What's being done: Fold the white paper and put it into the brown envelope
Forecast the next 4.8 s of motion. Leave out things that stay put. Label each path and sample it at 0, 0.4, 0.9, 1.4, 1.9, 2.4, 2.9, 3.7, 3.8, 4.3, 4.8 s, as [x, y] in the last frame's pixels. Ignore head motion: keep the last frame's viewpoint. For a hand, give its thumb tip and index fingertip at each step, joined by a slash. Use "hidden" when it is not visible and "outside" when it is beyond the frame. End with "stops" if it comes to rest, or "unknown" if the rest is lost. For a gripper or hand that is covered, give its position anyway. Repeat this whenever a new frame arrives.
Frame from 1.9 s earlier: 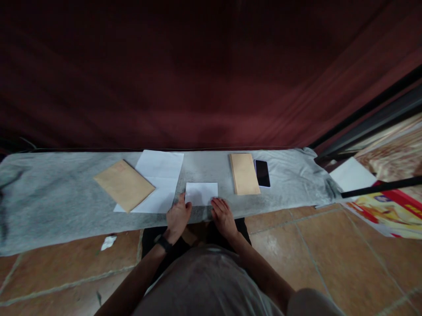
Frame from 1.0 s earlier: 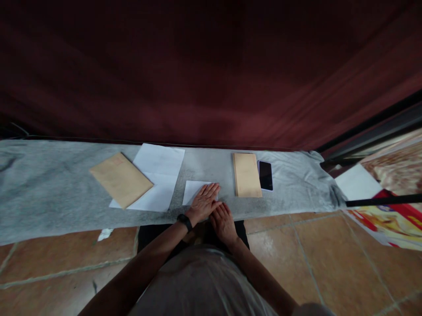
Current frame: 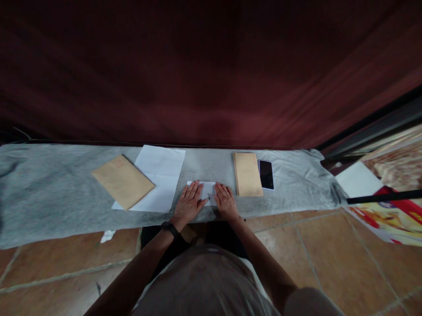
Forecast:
left hand: [205, 201]/[202, 186] [206, 202]/[202, 186] [197, 201]/[196, 188] [208, 219]/[213, 205] [207, 224]/[211, 206] [202, 224]/[202, 205] [196, 219]/[194, 202] [218, 202]/[219, 189] [219, 199]/[219, 186] [191, 198]/[187, 185] [197, 199]/[194, 193]
right hand: [215, 197]/[214, 187] [214, 209]/[212, 199] [217, 216]/[213, 204] [218, 217]/[213, 205] [215, 221]/[212, 207] [217, 220]/[214, 207] [215, 215]/[213, 202] [217, 217]/[213, 207] [217, 217]/[213, 207] [215, 215]/[213, 204] [212, 214]/[212, 199]

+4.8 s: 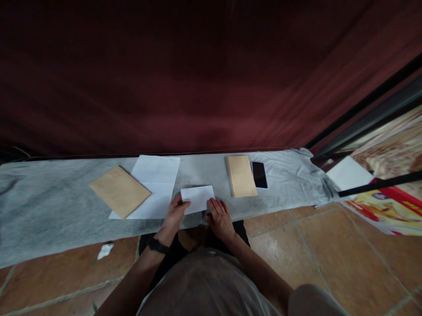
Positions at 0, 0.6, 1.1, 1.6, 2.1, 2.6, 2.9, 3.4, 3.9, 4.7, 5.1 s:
folded white paper: [198, 199] [209, 189] [206, 196] stops
left hand: [192, 202]/[189, 196] [203, 201]/[200, 193] [192, 201]/[186, 184] [190, 202]/[187, 186] [206, 204]/[203, 192] [198, 207]/[197, 193] [199, 215]/[198, 202] [199, 224]/[196, 207] [198, 217]/[198, 206] [200, 202]/[194, 190] [201, 216]/[202, 201]
right hand: [208, 216]/[207, 202] [212, 198]/[209, 199] [221, 202]/[223, 195] [211, 204]/[209, 193] [207, 207]/[204, 195] [203, 204]/[201, 193] [200, 204]/[199, 193] [196, 203]/[193, 193] [203, 208]/[202, 196] [209, 210]/[211, 197] [211, 211]/[213, 197]

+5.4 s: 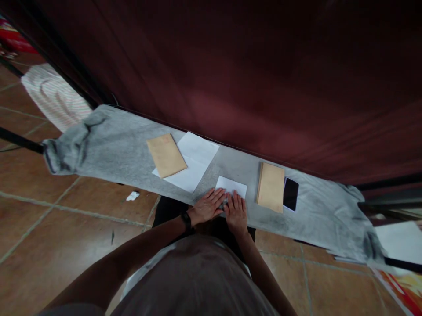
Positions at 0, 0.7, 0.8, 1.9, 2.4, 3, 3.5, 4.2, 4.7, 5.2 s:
brown envelope: [167, 155] [167, 155] [167, 155] [167, 155] [166, 153] [166, 154] [167, 154] [181, 160] [198, 166] [196, 165]
left hand: [223, 212]/[227, 197] [215, 207]/[219, 195] [208, 195]/[212, 184] [180, 171]/[178, 166] [180, 169]/[179, 169] [181, 169]/[179, 169] [179, 170]/[177, 171] [205, 177]/[206, 175] [192, 185]/[196, 167] [194, 182]/[196, 165]
right hand: [226, 206]/[228, 194] [225, 203]/[227, 192] [225, 202]/[227, 191] [225, 201]/[228, 190] [225, 201]/[228, 190] [225, 202]/[228, 190] [225, 201]/[228, 190] [225, 201]/[228, 190] [226, 195]/[226, 187] [215, 179]/[214, 178]

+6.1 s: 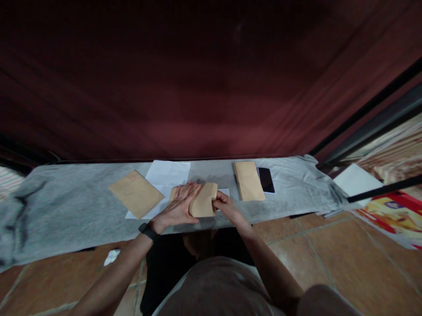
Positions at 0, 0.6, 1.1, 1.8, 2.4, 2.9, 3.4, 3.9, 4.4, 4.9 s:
brown envelope: [194, 199] [191, 206] [190, 204] [193, 202] [206, 212] [207, 212] [202, 215] [185, 204] [176, 194] [176, 195]
left hand: [198, 221]/[199, 186] [199, 221]/[207, 195] [201, 218]/[207, 193] [195, 216]/[202, 191] [204, 225]/[216, 204] [205, 226]/[216, 204] [194, 225]/[208, 205] [179, 213]/[187, 191] [174, 205]/[175, 182] [203, 216]/[203, 196]

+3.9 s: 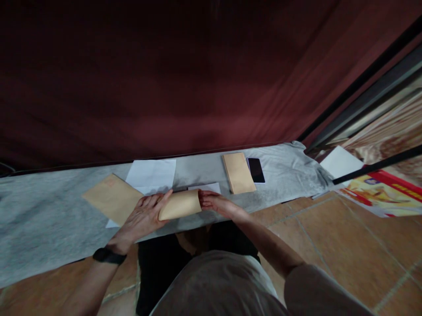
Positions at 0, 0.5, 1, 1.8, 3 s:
brown envelope: [170, 206] [161, 196] [160, 197] [160, 197] [161, 193]
left hand: [165, 216]/[171, 192] [160, 208]/[158, 184] [192, 215]/[190, 196] [203, 225]/[198, 206] [180, 203]/[173, 176]

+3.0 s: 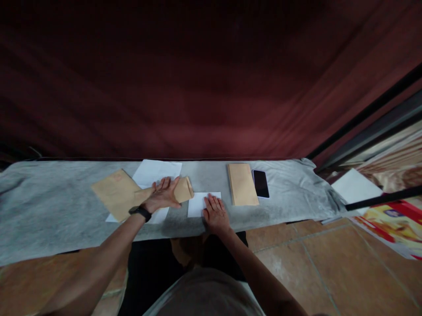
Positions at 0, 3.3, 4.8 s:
brown envelope: [164, 194] [178, 215] [153, 203]
left hand: [180, 207]/[178, 179] [173, 223]/[185, 203] [176, 217]/[174, 192]
right hand: [204, 211]/[205, 199] [195, 205]/[193, 202] [202, 216]/[202, 203]

